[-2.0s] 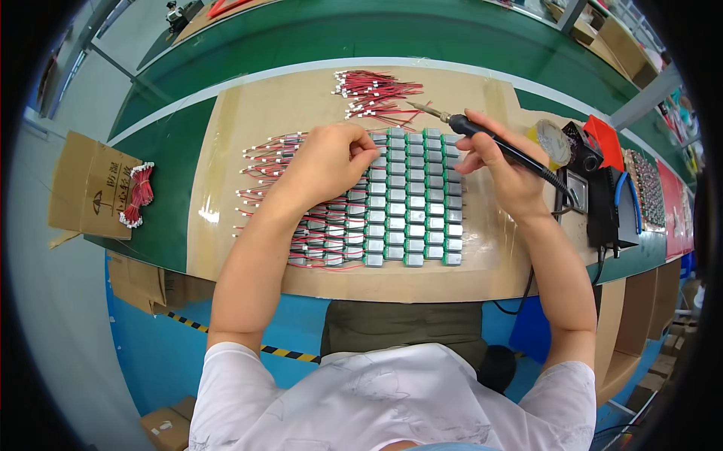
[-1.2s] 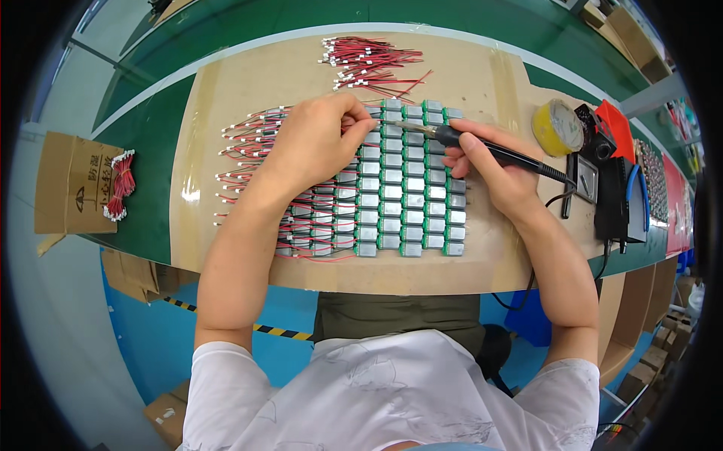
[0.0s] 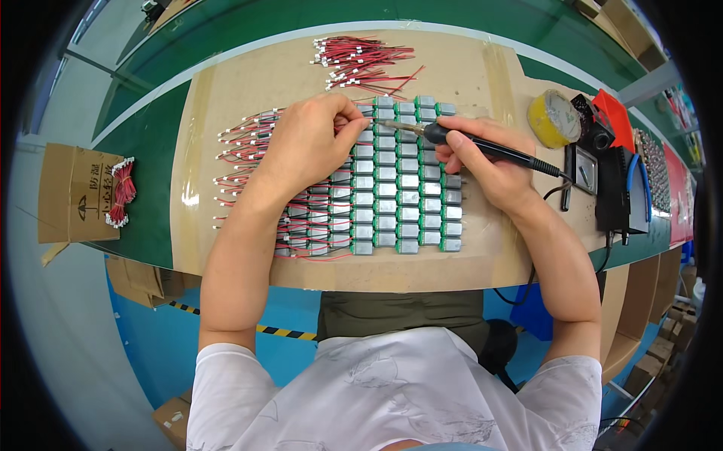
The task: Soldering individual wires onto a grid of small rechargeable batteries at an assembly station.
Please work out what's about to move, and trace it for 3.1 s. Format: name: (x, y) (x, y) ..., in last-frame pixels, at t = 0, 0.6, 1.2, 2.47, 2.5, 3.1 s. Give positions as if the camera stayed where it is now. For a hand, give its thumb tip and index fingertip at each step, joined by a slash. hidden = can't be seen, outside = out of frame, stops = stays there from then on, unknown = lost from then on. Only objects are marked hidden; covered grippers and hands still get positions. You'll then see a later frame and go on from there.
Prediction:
left hand: (359, 122)/(351, 119) (360, 124)/(350, 120) (360, 123)/(350, 119) (357, 144)/(346, 139) (357, 143)/(347, 138) (359, 134)/(348, 128)

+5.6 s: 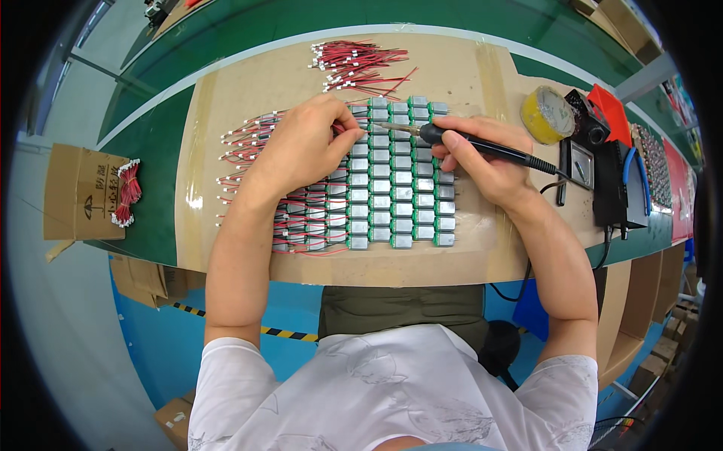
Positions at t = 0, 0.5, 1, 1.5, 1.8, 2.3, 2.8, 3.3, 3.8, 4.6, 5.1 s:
black soldering iron: (463, 141) (468, 134) (483, 125) (493, 126) (490, 125) (483, 114) (461, 140) (453, 145) (463, 145) stops
red and black wire with white connector: hidden hidden hidden (344, 86) (327, 81) (400, 134) (394, 158) (378, 144) (345, 134) stops
left hand: (355, 133)/(345, 128) (355, 134)/(346, 129) (315, 93)/(313, 90) (321, 86)/(312, 86) (305, 86)/(297, 88) (370, 149)/(361, 148) (395, 173)/(399, 149) (373, 140)/(371, 137) (350, 138)/(343, 137) stops
right hand: (446, 138)/(436, 122) (450, 133)/(440, 117) (464, 120)/(454, 101) (465, 116)/(458, 97) (465, 116)/(457, 97) (447, 132)/(448, 84) (431, 158)/(424, 122) (429, 154)/(419, 122) (445, 147)/(436, 125) (444, 147)/(436, 131) (444, 147)/(434, 132)

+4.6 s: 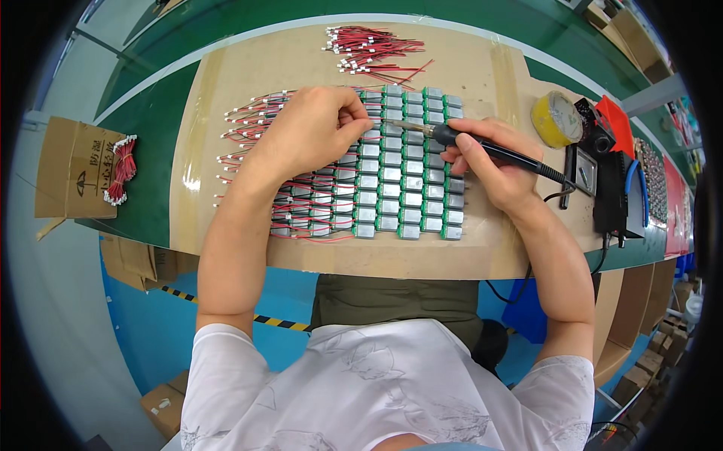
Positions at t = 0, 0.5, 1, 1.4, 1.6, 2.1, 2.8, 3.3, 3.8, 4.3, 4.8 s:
left hand: (365, 124)/(355, 121) (365, 125)/(355, 121) (365, 125)/(355, 121) (365, 125)/(355, 120) (365, 125)/(355, 121) (364, 126)/(354, 123) (364, 126)/(354, 123) (364, 143)/(357, 127) (363, 134)/(354, 128) stops

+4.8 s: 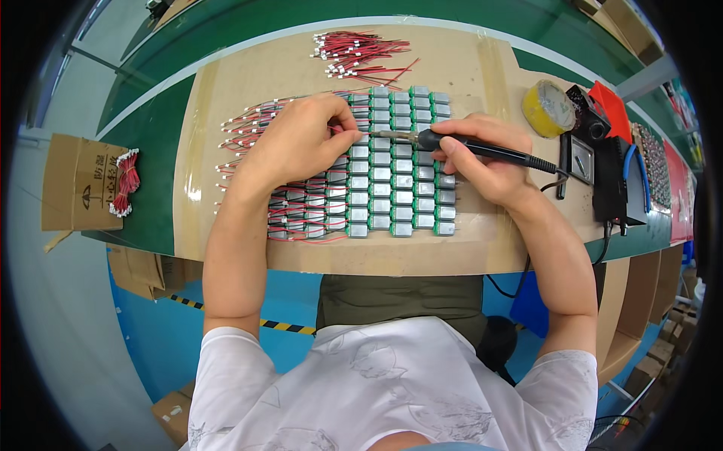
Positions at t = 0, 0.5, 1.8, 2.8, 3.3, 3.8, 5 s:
black soldering iron: (461, 144) (464, 142) (463, 143) (468, 144) (467, 142) (467, 137) (483, 124)
left hand: (353, 136)/(344, 130) (354, 135)/(346, 131) (353, 135)/(345, 128) (354, 134)/(346, 127) (354, 134)/(345, 130) (353, 138)/(343, 134) (327, 73)/(322, 69)
right hand: (444, 143)/(436, 129) (452, 140)/(439, 126) (448, 141)/(438, 128) (451, 140)/(441, 127) (450, 139)/(442, 126) (445, 136)/(439, 118) (452, 110)/(441, 87)

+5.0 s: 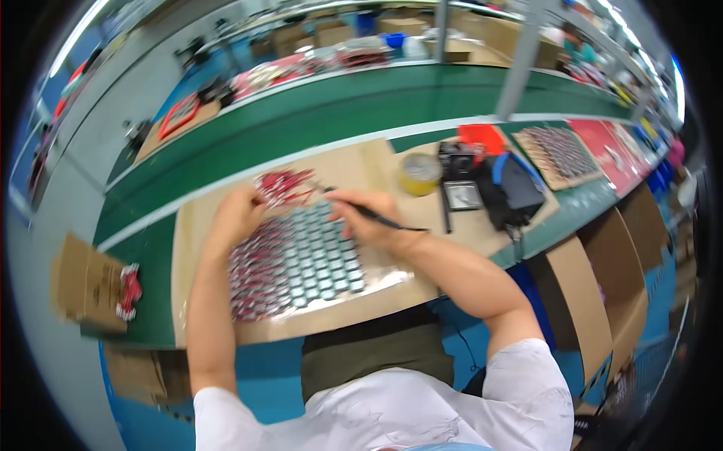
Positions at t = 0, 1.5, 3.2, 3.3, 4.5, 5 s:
black soldering iron: (361, 210) (346, 206) (345, 219) (346, 218) (353, 230) (351, 230)
red and black wire with white connector: (271, 203) (251, 209) (304, 241) (300, 239) (283, 245) (283, 245)
left hand: (263, 207)/(260, 204) (248, 207)/(244, 209) (302, 245)/(302, 240) (297, 242)/(297, 238) (286, 245)/(281, 243) (287, 245)/(281, 243)
right hand: (337, 209)/(326, 197) (328, 211)/(318, 201) (331, 237)/(321, 221) (333, 233)/(323, 218) (343, 233)/(334, 225) (342, 234)/(333, 226)

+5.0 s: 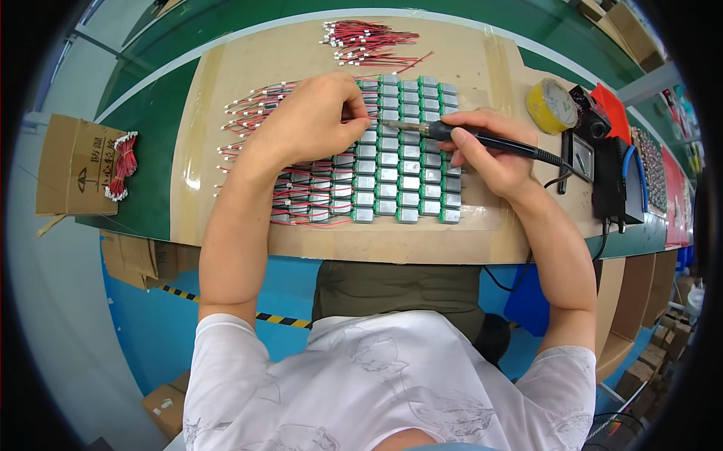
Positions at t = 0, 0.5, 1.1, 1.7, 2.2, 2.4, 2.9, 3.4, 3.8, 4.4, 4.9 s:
left hand: (360, 120)/(352, 115) (360, 120)/(352, 115) (359, 119)/(352, 116) (359, 121)/(352, 116) (357, 121)/(349, 117) (349, 125)/(339, 120) (346, 123)/(338, 117) (345, 124)/(338, 118) (366, 123)/(360, 116) (365, 125)/(358, 118) (362, 133)/(352, 125)
right hand: (455, 135)/(445, 119) (456, 136)/(446, 119) (455, 136)/(447, 121) (457, 136)/(448, 121) (456, 135)/(445, 122) (441, 138)/(436, 125) (436, 137)/(432, 123) (433, 138)/(431, 122) (461, 136)/(449, 121) stops

